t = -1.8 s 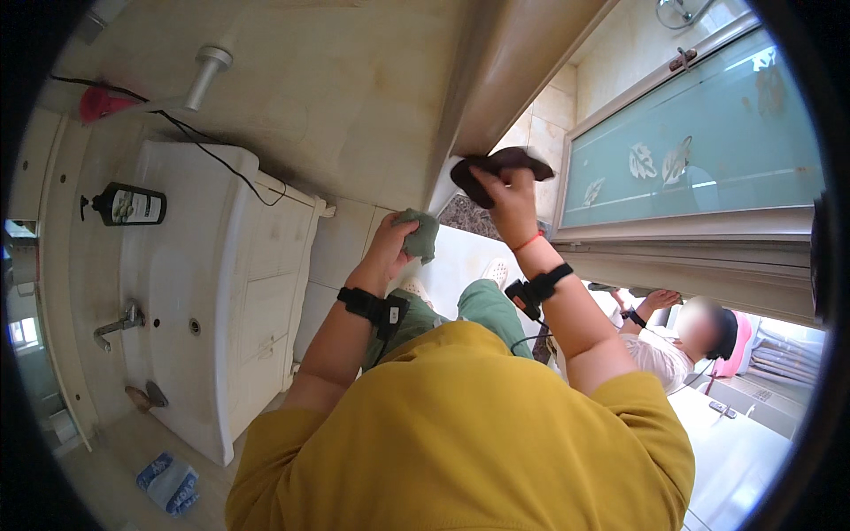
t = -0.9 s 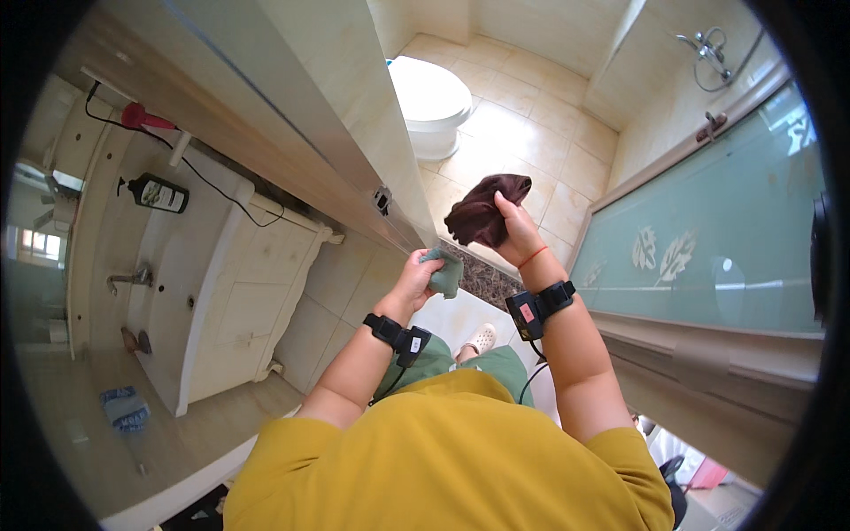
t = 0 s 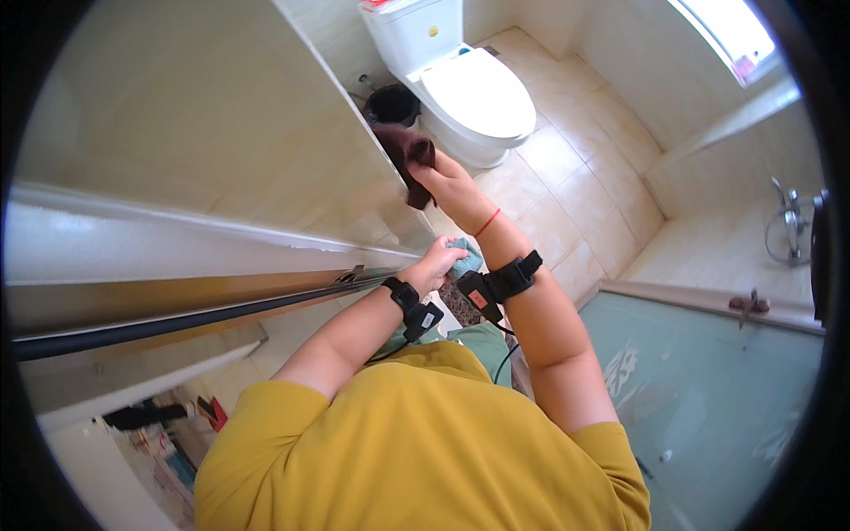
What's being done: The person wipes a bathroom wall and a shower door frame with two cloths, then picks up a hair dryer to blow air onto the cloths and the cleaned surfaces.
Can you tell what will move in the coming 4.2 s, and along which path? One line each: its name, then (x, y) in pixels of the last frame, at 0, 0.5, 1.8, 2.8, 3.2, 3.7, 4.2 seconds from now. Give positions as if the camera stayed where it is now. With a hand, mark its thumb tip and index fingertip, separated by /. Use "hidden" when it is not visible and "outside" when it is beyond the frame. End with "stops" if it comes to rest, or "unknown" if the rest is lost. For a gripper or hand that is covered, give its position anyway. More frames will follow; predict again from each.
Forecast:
dark brown cloth: (406, 159) (429, 201) (438, 240) (419, 254) (576, 347) (559, 360) (393, 252)
green cloth: (464, 258) (459, 256) (443, 256) (447, 310) (471, 315) (464, 321) (426, 330)
left hand: (467, 251)/(461, 239) (456, 244)/(448, 237) (442, 253)/(436, 246) (452, 282)/(457, 271) (470, 313)/(478, 303) (463, 319)/(465, 304) (426, 329)/(431, 312)
right hand: (412, 166)/(400, 160) (440, 202)/(430, 190) (440, 238)/(438, 233) (429, 269)/(420, 241) (575, 354)/(585, 335) (577, 367)/(579, 351) (403, 269)/(396, 237)

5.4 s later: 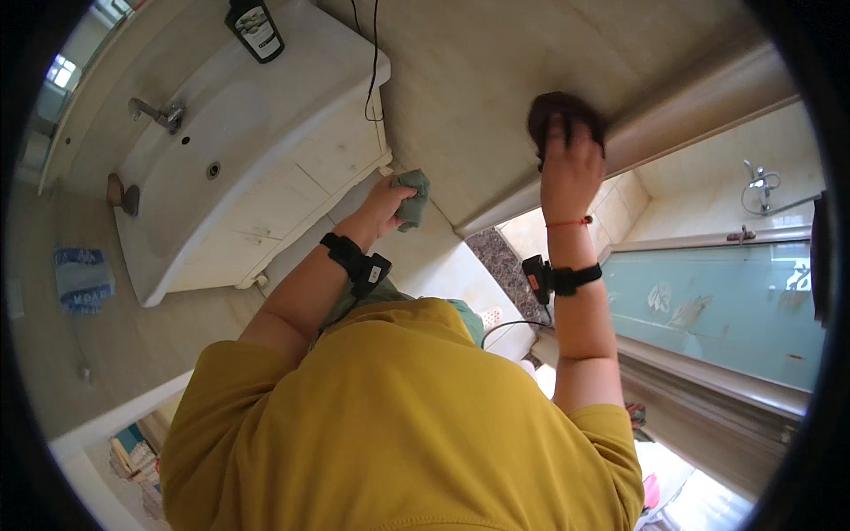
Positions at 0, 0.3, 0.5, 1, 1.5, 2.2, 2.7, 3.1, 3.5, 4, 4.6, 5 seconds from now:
dark brown cloth: (563, 119) (566, 82) (558, 65) (476, 49) (468, 82) outside (276, 62) (266, 74) (244, 99) (249, 83) (262, 114) (255, 108)
green cloth: (412, 198) (398, 194) (393, 208) (391, 185) (378, 149) (302, 103) (272, 100) (259, 102) (237, 127) (242, 107) (238, 138) (233, 120)
pink hair dryer with black cord: outside outside outside outside outside outside outside outside outside hidden (290, 50) (286, 61)
left hand: (416, 188)/(411, 177) (396, 190)/(398, 183) (391, 199)/(391, 193) (385, 177)/(385, 169) (373, 145)/(375, 127) (296, 101)/(312, 83) (278, 69)/(294, 64) (258, 70)/(270, 70) (237, 95)/(249, 96) (242, 78)/(252, 79) (255, 109)/(272, 92) (252, 73)/(282, 72)
right hand: (556, 142)/(556, 119) (553, 110)/(557, 87) (530, 80)/(532, 53) (475, 62)/(461, 49) (461, 101)/(453, 90) outside (285, 72)/(278, 52) outside outside unknown

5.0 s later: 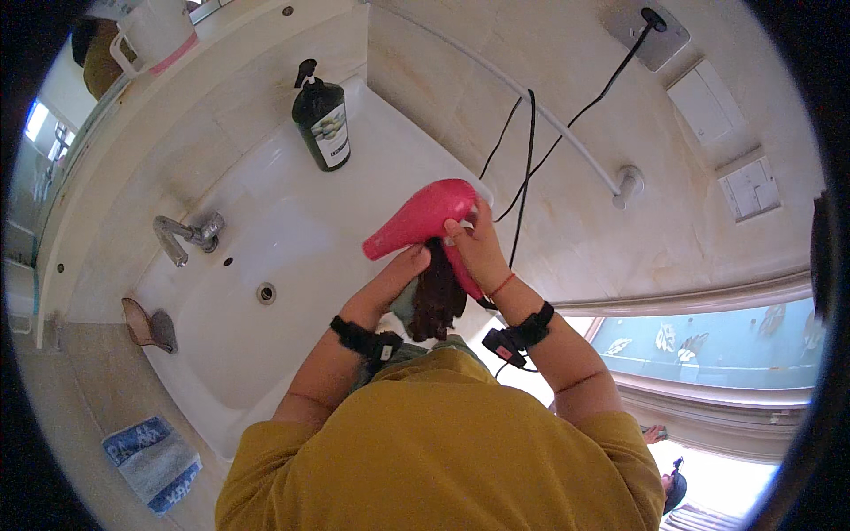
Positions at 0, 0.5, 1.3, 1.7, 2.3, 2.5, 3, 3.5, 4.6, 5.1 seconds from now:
dark brown cloth: (437, 295) (439, 245) (446, 264) (424, 297) (425, 299) (459, 330) (430, 272) (410, 224) (407, 199) (407, 199)
green cloth: (402, 305) (411, 252) (423, 270) (404, 304) (402, 311) (434, 332) (414, 291) (401, 257) (413, 210) (449, 228)
pink hair dryer with black cord: (434, 216) (415, 182) (449, 193) (445, 242) (429, 231) (464, 255) (514, 204) (518, 205) (489, 207) (482, 240)
left hand: (432, 254)/(444, 240) (429, 196)/(436, 205) (464, 231)/(451, 227) (445, 283)/(435, 270) (443, 275)/(432, 261) (474, 301)/(455, 279) (425, 243)/(403, 238) (402, 219)/(382, 202) (399, 193)/(408, 189) (447, 223)/(458, 224)
right hand: (448, 223)/(463, 194) (578, 228)/(580, 207) (545, 226)/(553, 206) (513, 208)/(516, 202) (455, 280)/(453, 262) (453, 281)/(445, 257) (508, 224)/(509, 199) (509, 231)/(506, 228) (491, 236)/(490, 229) (492, 263)/(487, 254)

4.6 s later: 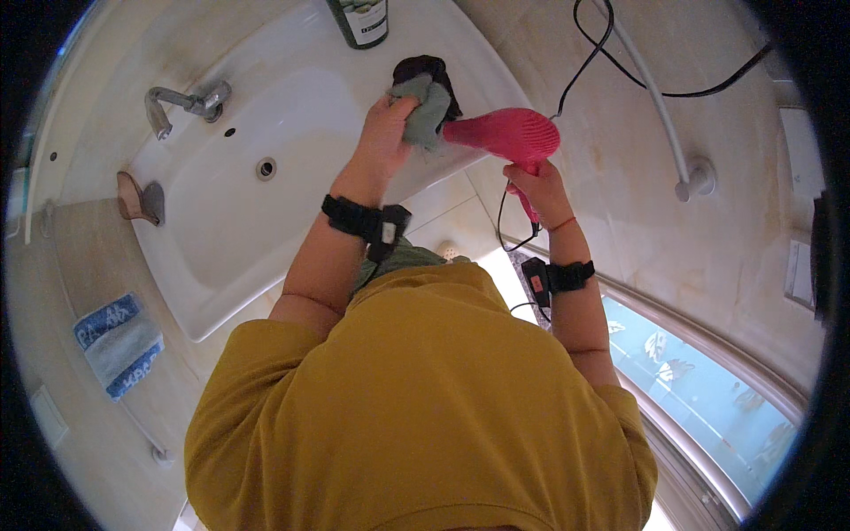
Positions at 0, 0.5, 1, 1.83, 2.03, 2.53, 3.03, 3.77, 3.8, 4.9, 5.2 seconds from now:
green cloth: (424, 109) (458, 143) (525, 149) (483, 117) (494, 161) (493, 128) (451, 117) (467, 179) (464, 178) (453, 151) (437, 153)
pink hair dryer with black cord: (515, 137) (492, 168) (497, 185) (496, 155) (477, 172) (501, 150) (511, 140) (494, 142) (494, 141) (462, 98) (427, 85)
left hand: (411, 86)/(425, 85) (457, 136)/(472, 142) (508, 171)/(525, 144) (473, 149)/(484, 130) (478, 154)/(483, 142) (471, 144)/(480, 131) (449, 136)/(453, 119) (464, 149)/(480, 147) (465, 148)/(481, 147) (458, 137)/(461, 126) (429, 128)/(431, 114)
right hand: (506, 170)/(509, 162) (495, 201)/(493, 189) (482, 192)/(479, 182) (483, 198)/(481, 175) (476, 207)/(477, 190) (481, 185)/(482, 167) (500, 182)/(497, 170) (474, 179)/(480, 154) (469, 181)/(477, 153) (454, 192)/(468, 139) (446, 203)/(452, 186)

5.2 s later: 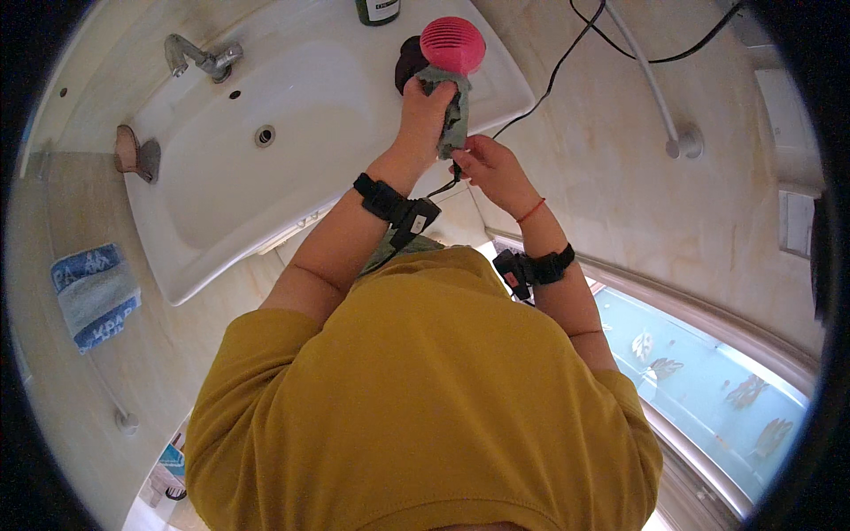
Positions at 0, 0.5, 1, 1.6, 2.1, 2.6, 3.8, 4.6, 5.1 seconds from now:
green cloth: (450, 112) (454, 139) (466, 160) (459, 185) (494, 153) (449, 172) (480, 100) (471, 100) (526, 81)
pink hair dryer with black cord: (452, 49) (462, 88) (468, 109) (462, 168) (455, 238) (415, 237) hidden outside hidden
left hand: (448, 84)/(449, 78) (458, 106)/(475, 112) (481, 167)/(467, 128) (460, 203)/(454, 171) (478, 187)/(475, 150) (407, 162)/(418, 142) (476, 70)/(489, 83) (462, 71)/(477, 83) (520, 63)/(526, 68)
right hand: (453, 161)/(457, 151) (468, 172)/(459, 169) (468, 183)/(464, 172) (475, 162)/(474, 143) (458, 184)/(472, 156) (467, 196)/(462, 170) outside outside (543, 98)/(557, 72)

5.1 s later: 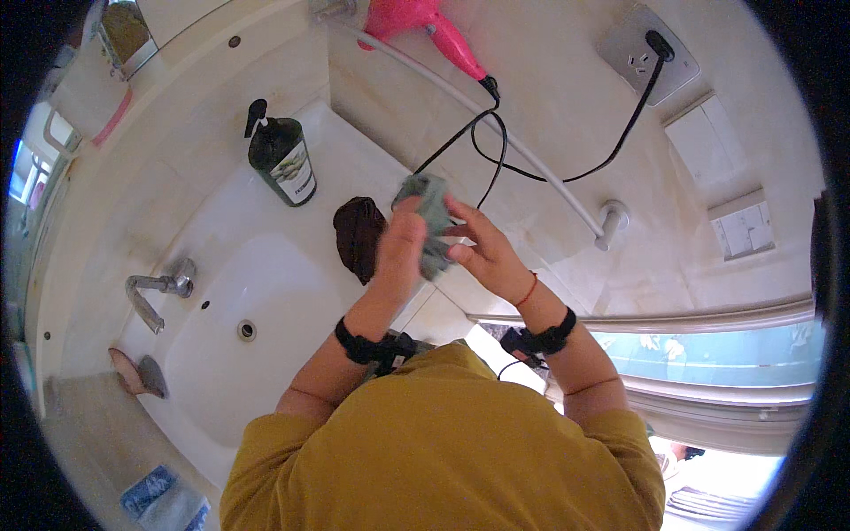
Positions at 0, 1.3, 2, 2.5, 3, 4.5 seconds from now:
green cloth: (428, 223) (544, 250) (569, 132) (581, 217) (577, 267) (487, 227)
left hand: (415, 219)/(423, 198) (487, 250)/(493, 232) (529, 191)/(535, 150) (480, 196)/(497, 158) (450, 209)/(447, 176) (428, 179)/(405, 146)
right hand: (447, 248)/(449, 205) (537, 189)/(541, 189) (596, 135)/(578, 109) (577, 216)/(585, 185) (576, 203)/(586, 194) (491, 184)/(496, 188)

